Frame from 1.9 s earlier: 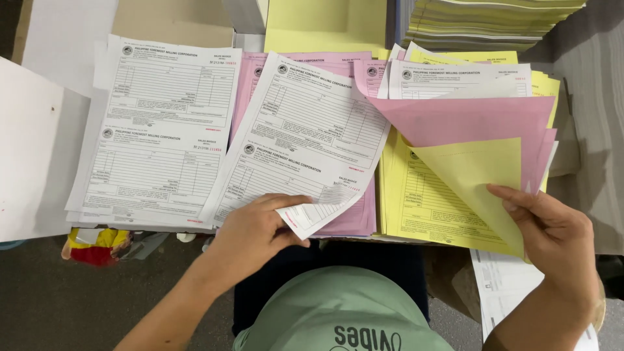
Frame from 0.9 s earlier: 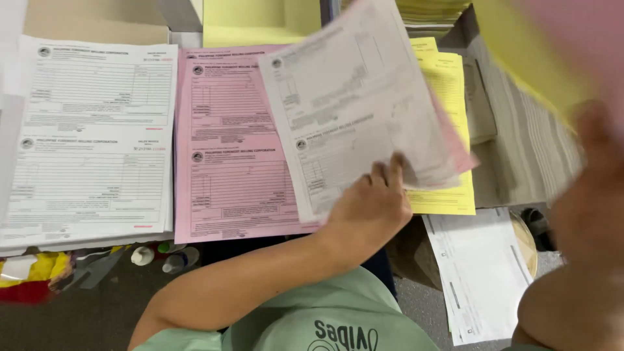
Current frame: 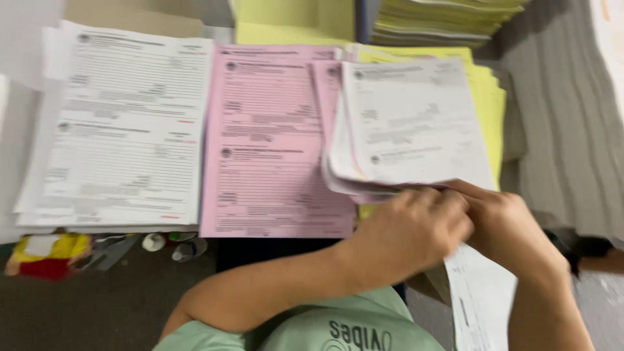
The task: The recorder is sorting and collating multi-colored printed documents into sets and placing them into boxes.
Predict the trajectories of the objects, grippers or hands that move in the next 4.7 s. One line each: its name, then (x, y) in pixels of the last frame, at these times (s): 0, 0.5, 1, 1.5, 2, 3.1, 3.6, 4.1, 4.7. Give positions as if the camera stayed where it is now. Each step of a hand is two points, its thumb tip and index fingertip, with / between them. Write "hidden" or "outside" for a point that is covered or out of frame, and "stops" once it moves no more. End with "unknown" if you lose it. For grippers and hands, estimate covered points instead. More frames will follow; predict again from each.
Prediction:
bundle of collated white, pink and yellow forms: (405, 127) (437, 132) (460, 137) (461, 146) hidden hidden hidden hidden (446, 136)
white printed form: (125, 127) (112, 133) (127, 132) (240, 134) (385, 109) hidden hidden hidden hidden
white printed form: hidden hidden (105, 142) (105, 142) (105, 142) (130, 139) (137, 153) (213, 128) (249, 147)
pink printed form: (273, 144) (273, 144) (273, 144) (291, 182) (474, 105) hidden hidden hidden hidden
left hand: (434, 218)/(428, 213) (139, 236)/(141, 209) (229, 215)/(243, 191) (251, 205)/(251, 201) (392, 207)/(421, 173) (137, 239)/(112, 191) (98, 245)/(107, 220) (249, 213)/(249, 206) (277, 236)/(266, 225)

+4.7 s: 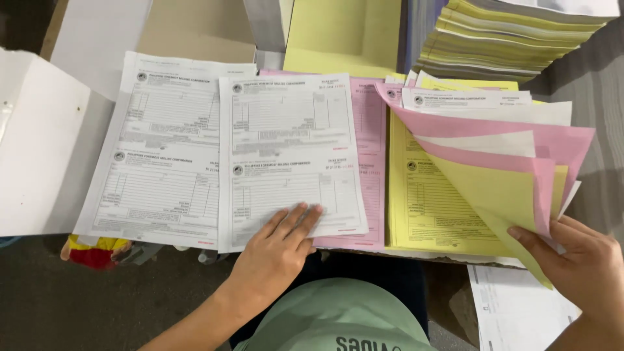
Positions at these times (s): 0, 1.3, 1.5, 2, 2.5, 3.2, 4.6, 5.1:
bundle of collated white, pink and yellow forms: (497, 161) (442, 131) (432, 126) (441, 144) (463, 147) (493, 156) (474, 161) (490, 153)
white printed form: (291, 158) (410, 136) (390, 205) (395, 203) hidden hidden hidden hidden
white printed form: (161, 151) (161, 151) (161, 151) (161, 151) (161, 151) (183, 152) (282, 166) (302, 99)
pink printed form: (369, 161) (491, 125) hidden hidden hidden hidden hidden hidden
yellow printed form: (434, 205) (434, 205) (434, 205) (522, 142) hidden hidden hidden hidden
left hand: (313, 250)/(302, 238) (415, 223)/(425, 198) (427, 242)/(433, 230) (444, 237)/(445, 229) (389, 243)/(398, 233) (160, 234)/(159, 220) (306, 249)/(306, 245) (269, 195)/(263, 170)

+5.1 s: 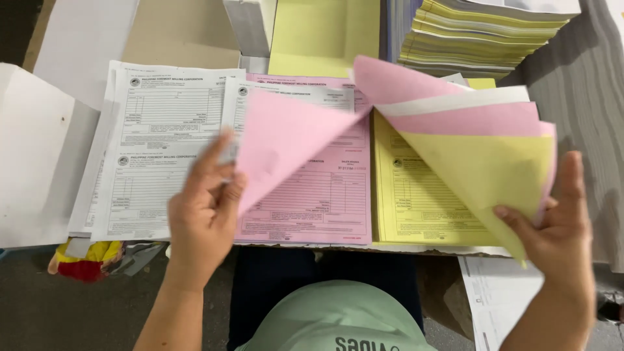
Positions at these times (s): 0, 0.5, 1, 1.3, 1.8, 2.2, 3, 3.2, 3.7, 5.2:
bundle of collated white, pink and yellow forms: (468, 141) (565, 150) (408, 136) (418, 138) (421, 134) (473, 131) (487, 128) (481, 130) (470, 137) (453, 137)
white printed form: (288, 95) (402, 141) (384, 204) (377, 209) hidden hidden hidden hidden hidden hidden
white printed form: (161, 151) (161, 151) (161, 151) (161, 151) (161, 151) (151, 172) (269, 160) (269, 166) (287, 150) (392, 200)
pink printed form: (288, 141) (467, 111) hidden hidden hidden hidden hidden hidden hidden hidden
pink printed form: (317, 190) (317, 190) (317, 190) (317, 190) (317, 190) (317, 190) (317, 190) (317, 190) (373, 160) hidden
yellow printed form: (419, 200) (419, 200) (419, 200) (475, 110) hidden hidden hidden hidden hidden hidden
left hand: (259, 186)/(253, 162) (428, 215)/(461, 198) (427, 229)/(432, 208) (431, 225)/(430, 223) (443, 233)/(442, 226) (205, 250)/(204, 216) (312, 250)/(315, 237) (308, 241)/(313, 230) (320, 232)/(303, 223) (432, 225)/(436, 219)
right hand: (505, 204)/(555, 155) (586, 209)/(584, 209) (488, 221)/(480, 209) (475, 230)/(468, 215) (474, 227)/(476, 211) (505, 218)/(520, 208) (503, 207)/(517, 194) (500, 208)/(512, 191) (497, 209)/(538, 170) (489, 233)/(459, 198)

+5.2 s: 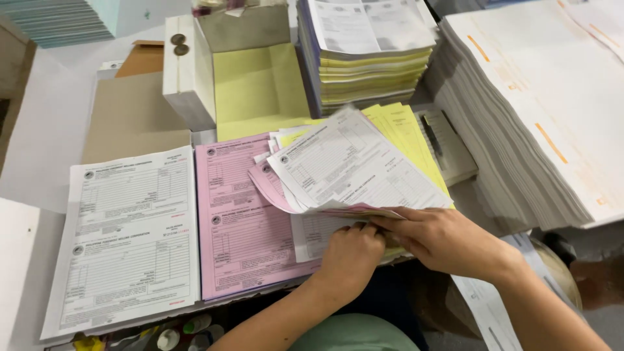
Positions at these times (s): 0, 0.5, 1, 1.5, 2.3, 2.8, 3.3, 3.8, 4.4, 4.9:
bundle of collated white, pink and yellow forms: (351, 171) (341, 170) (319, 166) (256, 143) (237, 174) (287, 206) (302, 201) (275, 192) (279, 221) (264, 221)
yellow printed form: (400, 141) (377, 136) hidden hidden hidden hidden hidden hidden hidden hidden
left hand: (369, 248)/(371, 242) (368, 239)/(370, 238) (367, 213)/(370, 198) (195, 215)/(110, 206) (145, 299)/(65, 286) (174, 270)/(95, 260) (164, 259)/(149, 243) (194, 252)/(172, 235) (217, 242)/(199, 206) (167, 270)/(33, 279)
right hand: (403, 244)/(372, 220) (398, 252)/(375, 222) (390, 214)/(380, 191) (326, 166)/(281, 111) (327, 221)/(365, 184) (342, 235)/(361, 207) (359, 203)/(372, 190) (343, 229)/(370, 196) (337, 227)/(341, 188) (341, 245)/(386, 202)

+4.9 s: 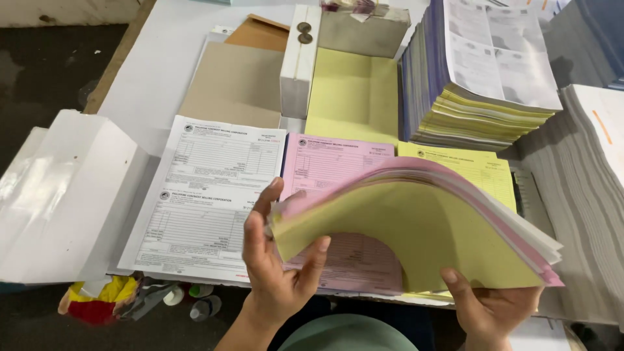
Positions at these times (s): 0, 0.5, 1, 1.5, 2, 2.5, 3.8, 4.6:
bundle of collated white, pink and yellow forms: (414, 224) (424, 240) (417, 211) (414, 226) (420, 232) (414, 242) (420, 235) (427, 208)
left hand: (321, 239)/(252, 210) (341, 223)/(309, 175) (295, 214)/(287, 197) (310, 227)/(314, 213) (301, 229)/(310, 228) (308, 244)/(301, 218) (302, 242)/(308, 229) (333, 217)/(322, 199)
right hand: (454, 269)/(514, 243) (465, 270)/(550, 253) (497, 250)/(590, 250) (455, 258)/(481, 240) (472, 260)/(488, 254) (455, 272)/(470, 247) (494, 254)/(563, 223) (458, 230)/(466, 208)

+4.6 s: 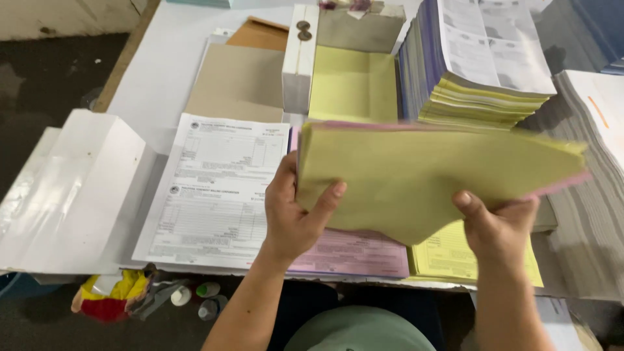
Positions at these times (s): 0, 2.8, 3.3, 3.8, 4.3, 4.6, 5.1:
right hand: (459, 196)/(466, 176) (336, 100)/(329, 63) (344, 244)/(332, 222) (343, 242)/(335, 229) (350, 246)/(343, 230) (258, 269)/(255, 244) (223, 269)/(213, 244)

